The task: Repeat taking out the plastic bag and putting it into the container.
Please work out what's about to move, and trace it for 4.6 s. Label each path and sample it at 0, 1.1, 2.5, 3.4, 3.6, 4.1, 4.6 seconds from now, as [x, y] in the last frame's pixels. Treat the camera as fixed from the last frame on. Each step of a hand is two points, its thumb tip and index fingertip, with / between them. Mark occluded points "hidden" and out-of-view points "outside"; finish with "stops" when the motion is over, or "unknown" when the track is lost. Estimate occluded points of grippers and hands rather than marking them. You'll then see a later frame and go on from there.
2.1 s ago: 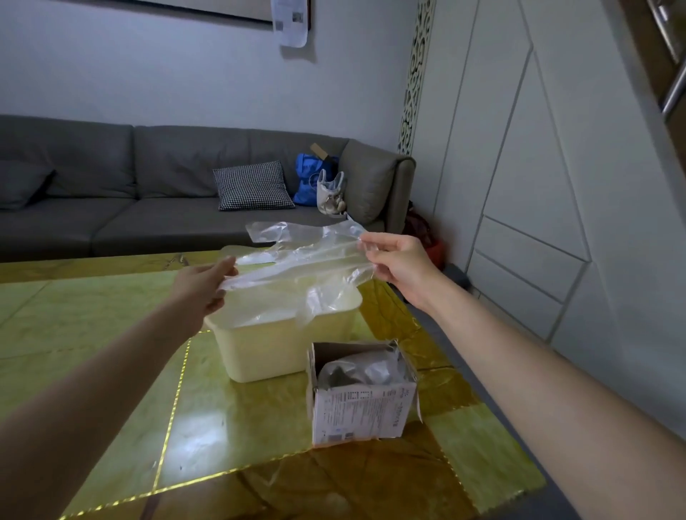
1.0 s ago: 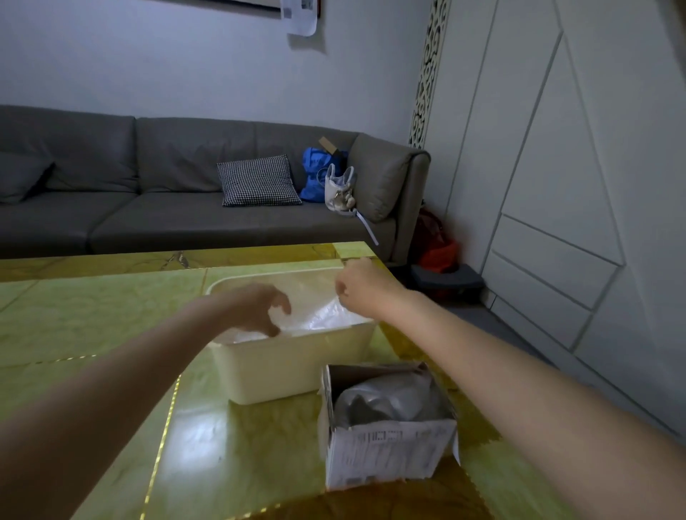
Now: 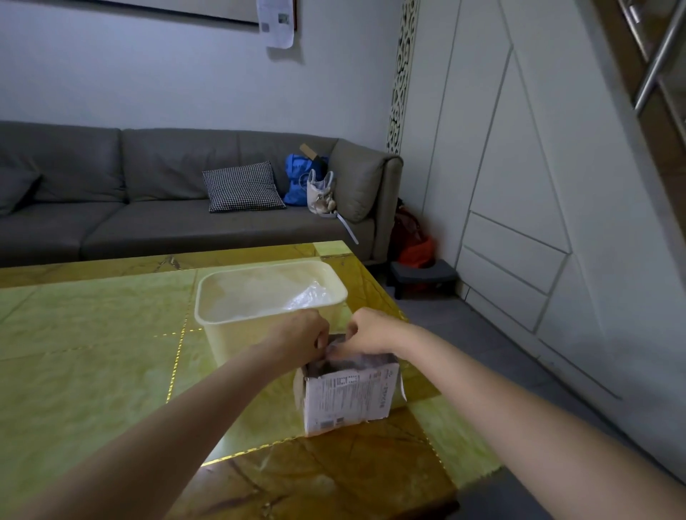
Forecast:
clear plastic bag: hidden [323, 284] [309, 274] [260, 264] [273, 284] [277, 303] [261, 304]
left hand: [326, 337]/[324, 338] [328, 341]/[326, 329] [277, 265]/[279, 273] [200, 248]/[196, 251] [267, 278]/[264, 256] [254, 316]/[273, 293] [264, 280]/[274, 270]
right hand: [323, 358]/[348, 349] [324, 227]/[324, 248] [358, 245]/[360, 246] [312, 237]/[311, 245] [305, 259]/[304, 265] [300, 307]/[292, 291] [311, 276]/[311, 280]

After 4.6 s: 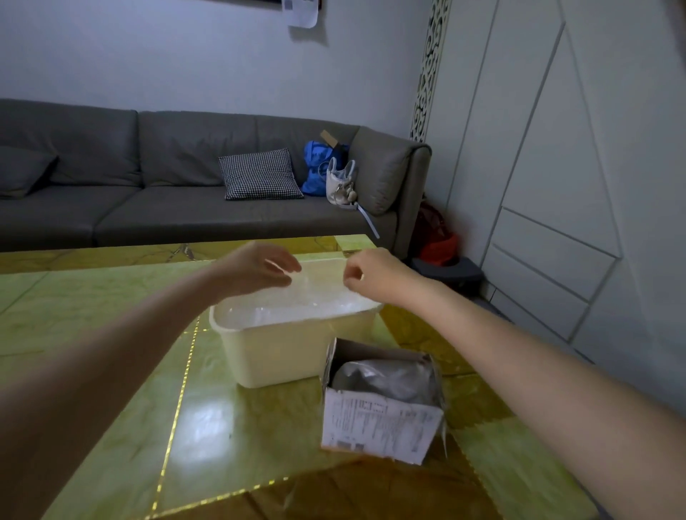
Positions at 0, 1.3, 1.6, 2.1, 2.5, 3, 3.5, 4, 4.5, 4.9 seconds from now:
small open cardboard box: [383, 403] [392, 414] stops
clear plastic bag: hidden [456, 443] [490, 428] [352, 296] [285, 276] [307, 299] [293, 302] [317, 334] stops
left hand: [291, 282]/[302, 270] [377, 375]/[367, 341] [377, 370]/[371, 365] [266, 251]/[267, 265] [244, 238]/[234, 229] [278, 319]/[300, 295] [285, 320]/[295, 294] [316, 296]/[328, 288] [356, 365]/[354, 367] [360, 350]/[357, 350]
right hand: [345, 278]/[344, 283] [373, 355]/[368, 340] [353, 289]/[343, 275] [386, 239]/[371, 229] [346, 260]/[335, 254] [310, 285]/[316, 267] [312, 324]/[299, 291] [351, 298]/[363, 313] [391, 370]/[390, 365] [376, 377]/[394, 367]

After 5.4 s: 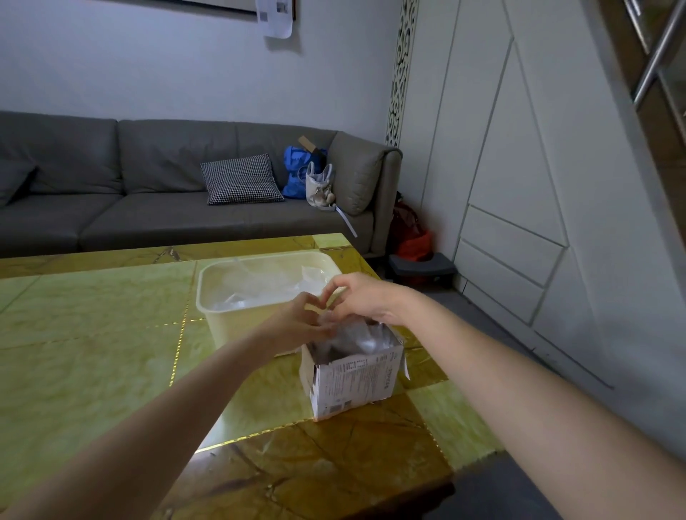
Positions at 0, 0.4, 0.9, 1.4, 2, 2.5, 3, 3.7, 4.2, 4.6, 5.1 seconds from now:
clear plastic bag: [348, 330] [335, 270] [289, 267] [298, 258] [281, 276] [276, 291] [269, 292] stops
left hand: [340, 333]/[331, 308] [343, 345]/[341, 330] [268, 252]/[270, 260] [247, 256]/[250, 262] [276, 294]/[283, 264] [264, 309]/[283, 280] [247, 311]/[257, 279] [328, 332]/[327, 334] [325, 329]/[325, 329] [327, 330]/[325, 310] [334, 334]/[330, 317]
right hand: [323, 322]/[319, 307] [335, 226]/[321, 216] [317, 268]/[301, 246] [358, 243]/[346, 237] [299, 260]/[293, 260] [282, 298]/[280, 278] [288, 299]/[293, 275] [356, 337]/[355, 338] [342, 340]/[352, 331] [334, 337]/[343, 316] [330, 302]/[328, 311]

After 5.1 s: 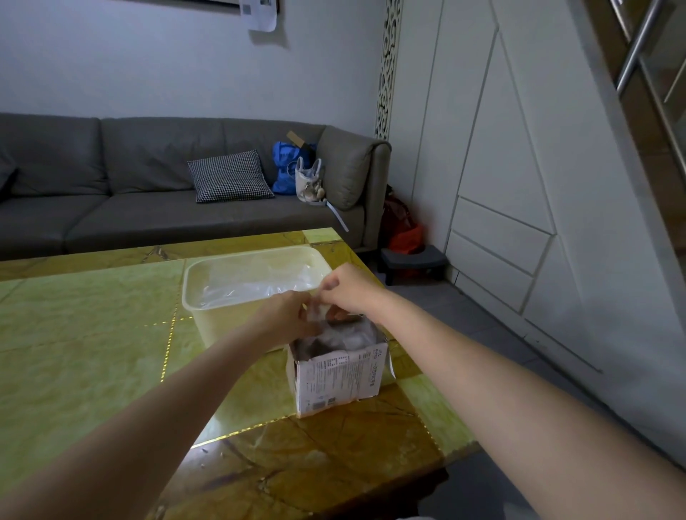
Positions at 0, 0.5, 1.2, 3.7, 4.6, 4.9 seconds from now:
clear plastic bag: [332, 325] [329, 274] [295, 264] [260, 284] [251, 285] [251, 285]
left hand: [323, 326]/[319, 310] [321, 321]/[320, 317] [295, 255]/[296, 257] [254, 300]/[259, 296] [282, 276]/[293, 262] [311, 329]/[314, 326]
right hand: [318, 295]/[316, 304] [361, 233]/[348, 234] [336, 267]/[329, 263] [295, 298]/[297, 296] [310, 285]/[320, 297] [342, 335]/[343, 336]

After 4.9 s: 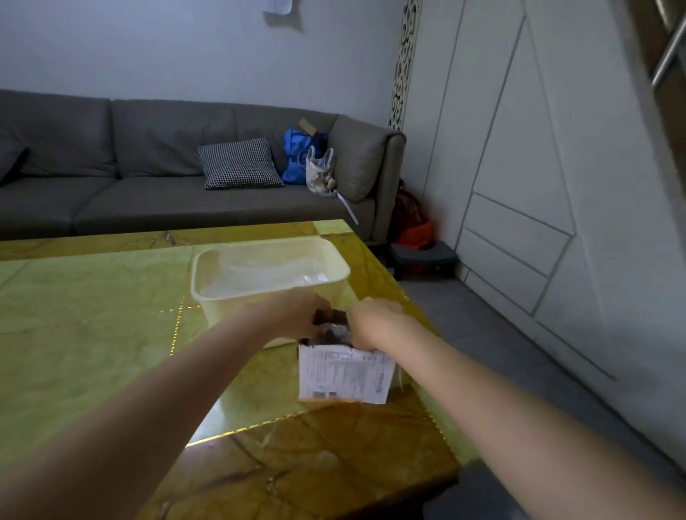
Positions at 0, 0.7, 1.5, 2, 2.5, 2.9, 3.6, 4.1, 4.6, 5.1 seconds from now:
clear plastic bag: hidden [354, 325] [341, 269] [343, 261] [301, 245] [258, 220] [279, 275] [275, 283] stops
left hand: [325, 325]/[328, 321] [327, 317]/[323, 312] [343, 346]/[337, 334] [297, 228]/[304, 234] [255, 209]/[258, 217] [163, 195]/[160, 196] [254, 299]/[269, 275] [245, 300]/[253, 284] [318, 286]/[327, 286] [329, 309]/[321, 315]
right hand: [357, 332]/[358, 334] [328, 312]/[345, 310] [336, 226]/[345, 214] [368, 233]/[370, 212] [351, 210]/[358, 195] [323, 214]/[324, 204] [283, 272]/[275, 261] [311, 286]/[312, 285] [332, 283]/[345, 296] [344, 333]/[360, 326]

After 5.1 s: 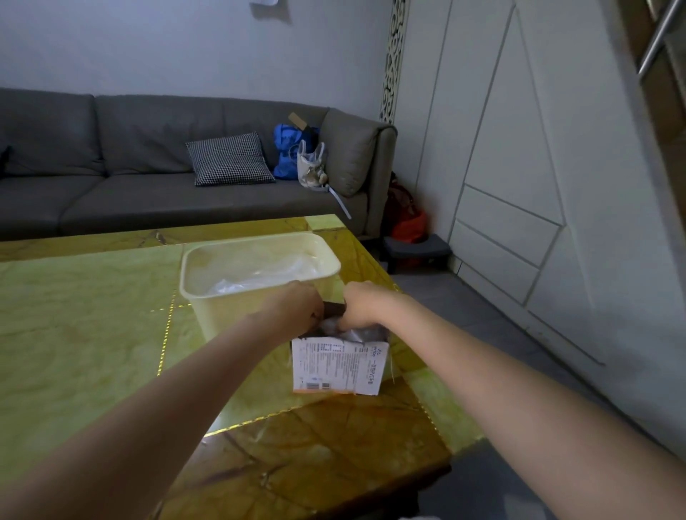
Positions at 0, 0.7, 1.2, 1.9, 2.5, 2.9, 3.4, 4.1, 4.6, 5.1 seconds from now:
clear plastic bag: hidden [352, 318] [330, 295] [307, 241] [302, 255] [258, 243] [253, 260] [272, 282] [303, 263] [303, 263]
left hand: [319, 304]/[312, 311] [328, 312]/[323, 310] [336, 312]/[329, 295] [320, 260]/[323, 264] [303, 228]/[309, 221] [255, 217]/[259, 211] [232, 221]/[236, 211] [244, 292]/[256, 276] [292, 272]/[301, 273] [320, 305]/[319, 305]
right hand: [335, 328]/[351, 320] [316, 308]/[334, 304] [321, 271]/[326, 267] [325, 259]/[329, 259] [330, 214]/[332, 228] [292, 203]/[295, 199] [310, 236]/[301, 240] [303, 280]/[297, 271] [314, 271]/[328, 284] [342, 314]/[341, 311]

